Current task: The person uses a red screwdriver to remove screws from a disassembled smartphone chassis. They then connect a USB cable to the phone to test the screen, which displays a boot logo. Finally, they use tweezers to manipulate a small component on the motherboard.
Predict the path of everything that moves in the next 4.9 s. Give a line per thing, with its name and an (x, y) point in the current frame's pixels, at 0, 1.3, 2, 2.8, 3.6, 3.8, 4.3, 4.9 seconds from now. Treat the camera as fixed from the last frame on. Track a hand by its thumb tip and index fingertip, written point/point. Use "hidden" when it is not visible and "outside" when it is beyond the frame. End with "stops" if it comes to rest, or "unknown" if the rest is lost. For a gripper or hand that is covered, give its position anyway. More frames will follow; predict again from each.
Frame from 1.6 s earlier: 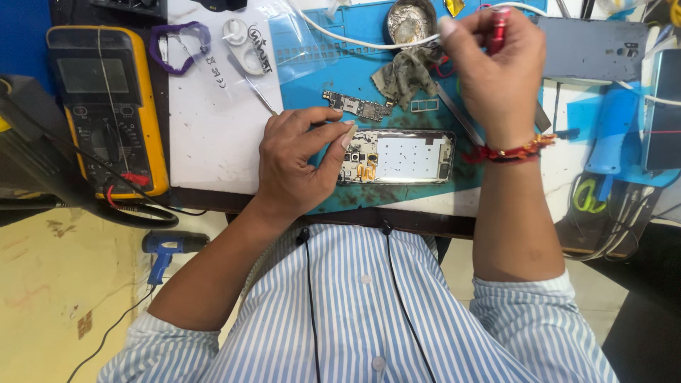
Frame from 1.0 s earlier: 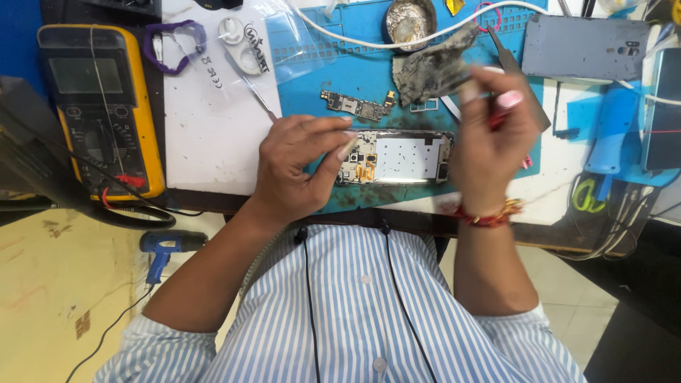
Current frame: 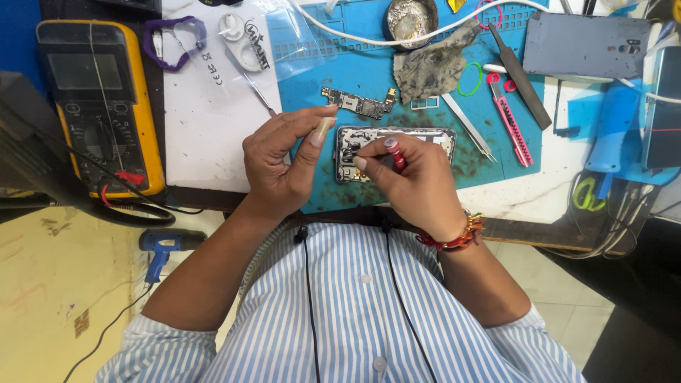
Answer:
red screwdriver: (396, 154) (417, 121) (416, 141) (390, 143) (384, 136) (378, 129) hidden hidden
left hand: (322, 127)/(329, 121) (343, 141)/(347, 128) (351, 144)/(350, 136) (363, 155)/(359, 124) (376, 167)/(339, 93) (374, 161)/(335, 89) (365, 150)/(334, 87) (367, 154)/(336, 88)
right hand: (361, 165)/(364, 157) (403, 131)/(402, 118) (420, 151)/(460, 131) (403, 153)/(430, 126) (396, 142)/(403, 120) (385, 133)/(389, 115) (347, 128)/(357, 107) (362, 131)/(394, 125)

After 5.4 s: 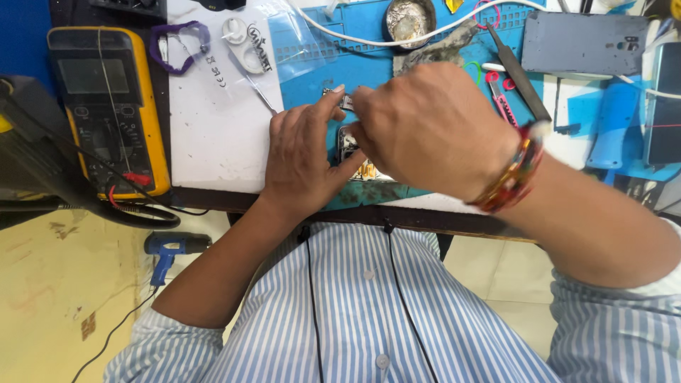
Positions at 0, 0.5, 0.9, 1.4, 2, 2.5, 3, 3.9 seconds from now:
red screwdriver: hidden (406, 98) (518, 144) (502, 150) (496, 145) (498, 136) (485, 136) (513, 117)
right hand: (357, 139)/(361, 111) (386, 115)/(397, 104) (523, 149)/(567, 135) (504, 157)/(537, 145) (491, 144)/(516, 147) (496, 139)/(522, 139) (485, 141)/(520, 148) (477, 118)/(489, 110)

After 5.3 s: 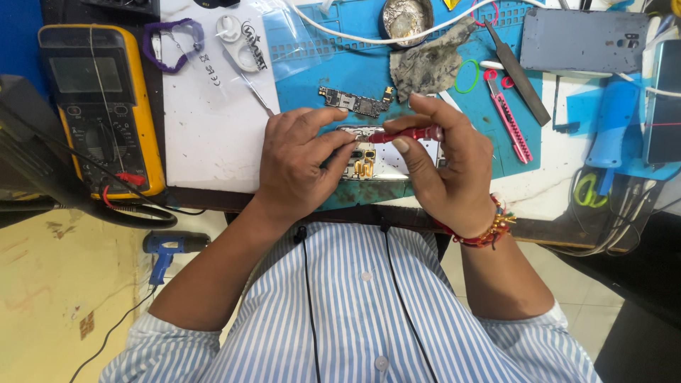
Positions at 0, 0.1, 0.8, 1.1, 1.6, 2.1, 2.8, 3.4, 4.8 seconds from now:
red screwdriver: (399, 135) (397, 140) (375, 161) (368, 165) (377, 145) (386, 139) (378, 145) (371, 150) hidden
left hand: (350, 146)/(348, 139) (352, 148)/(350, 139) (297, 153)/(312, 91) (289, 158)/(315, 99) (287, 149)/(315, 99) (291, 148)/(316, 100) (356, 187)/(354, 163) (355, 183)/(351, 170) (359, 181)/(354, 169)
right hand: (401, 141)/(416, 99) (392, 145)/(407, 106) (380, 170)/(373, 141) (373, 175)/(363, 147) (381, 149)/(381, 119) (390, 144)/(391, 111) (379, 163)/(397, 149) (378, 154)/(410, 143) (370, 153)/(392, 148)

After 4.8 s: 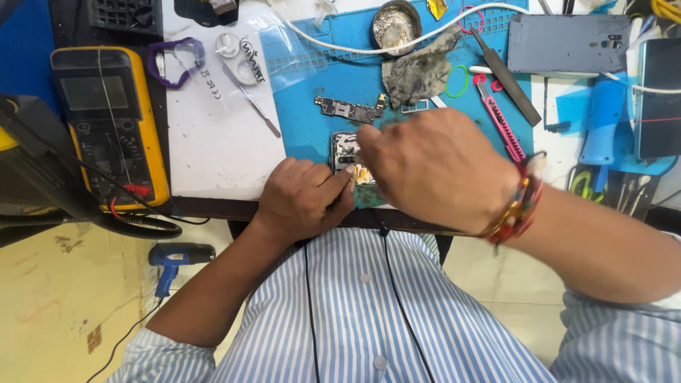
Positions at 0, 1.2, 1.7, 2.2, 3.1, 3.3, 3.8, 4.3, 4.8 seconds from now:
red screwdriver: hidden (370, 160) (353, 176) hidden hidden hidden hidden hidden hidden
left hand: (353, 184)/(348, 173) (349, 193)/(326, 152) (347, 190)/(329, 153) (341, 192)/(328, 154) stops
right hand: (360, 155)/(381, 150) (372, 166)/(375, 139) (358, 182)/(351, 165) (350, 192)/(361, 183) (348, 192)/(354, 182) (352, 190)/(364, 182) (345, 193)/(366, 187) (349, 196)/(358, 183) (345, 193)/(367, 185)

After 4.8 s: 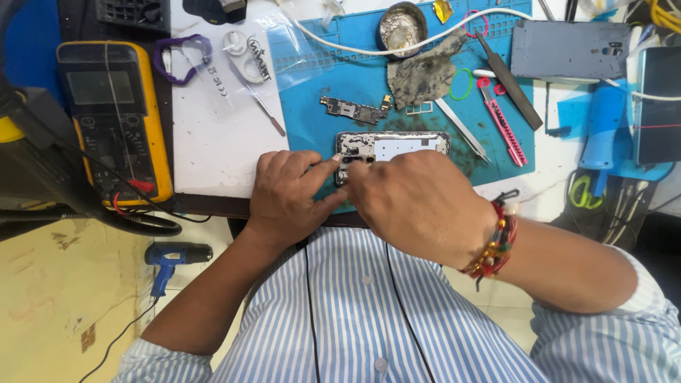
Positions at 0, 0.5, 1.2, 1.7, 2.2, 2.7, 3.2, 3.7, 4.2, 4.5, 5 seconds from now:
red screwdriver: hidden hidden (384, 168) (450, 125) (392, 141) (366, 140) (421, 122) (475, 104) (527, 86) (494, 110) (543, 125)
dirty grey rag: (422, 73) (422, 73) (422, 73) (422, 73) (422, 73) (422, 73) (422, 73) (422, 73) (476, 49) (529, 27) (529, 27)
small phone circuit board: (355, 110) (355, 110) (355, 110) (355, 110) (355, 110) (355, 110) (355, 110) (355, 110) (355, 110) (360, 110) (350, 78)
left hand: (349, 192)/(335, 158) (348, 192)/(334, 158) (340, 183)/(335, 172) (349, 182)/(333, 152) (365, 191)/(330, 131) (368, 189)/(332, 134) (367, 187)/(332, 131) (365, 187)/(334, 135) (365, 191)/(331, 132) (327, 146)/(336, 106) (321, 99)/(332, 75)
right hand: (349, 193)/(371, 185) (344, 198)/(362, 186) (377, 166)/(390, 163) (446, 131)/(462, 104) (397, 149)/(405, 122) (372, 148)/(360, 126) (354, 146)/(382, 141) (349, 146)/(373, 142) (519, 75)/(528, 62) (482, 108)/(495, 96) (550, 126)/(566, 108)

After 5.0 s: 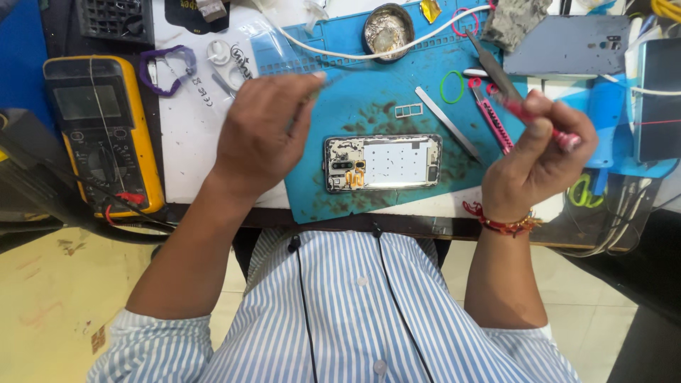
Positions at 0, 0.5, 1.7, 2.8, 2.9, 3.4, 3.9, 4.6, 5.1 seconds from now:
red screwdriver: (534, 120) (468, 137) (465, 136) (476, 135) (476, 133) (472, 132) (468, 137) (469, 135) (483, 131)
small phone circuit board: (335, 80) (339, 104) stops
clear printed plastic bag: (243, 62) (243, 62) (276, 53) (214, 75) (208, 77) (208, 77) (221, 72) (232, 69) (224, 63)
left hand: (309, 103)/(317, 78) (326, 90)/(307, 45) (307, 69)/outside (318, 8)/outside (356, 32)/(293, 14) (350, 117)/(322, 57) (311, 84)/(297, 21) (243, 105)/(198, 35) (216, 86)/(216, 51)
right hand: (541, 121)/(556, 103) (450, 129)/(459, 120) (446, 131)/(461, 122) (461, 126)/(472, 118) (461, 124)/(472, 116) (466, 123)/(469, 119) (462, 129)/(464, 125) (460, 127)/(465, 121) (476, 121)/(477, 111)

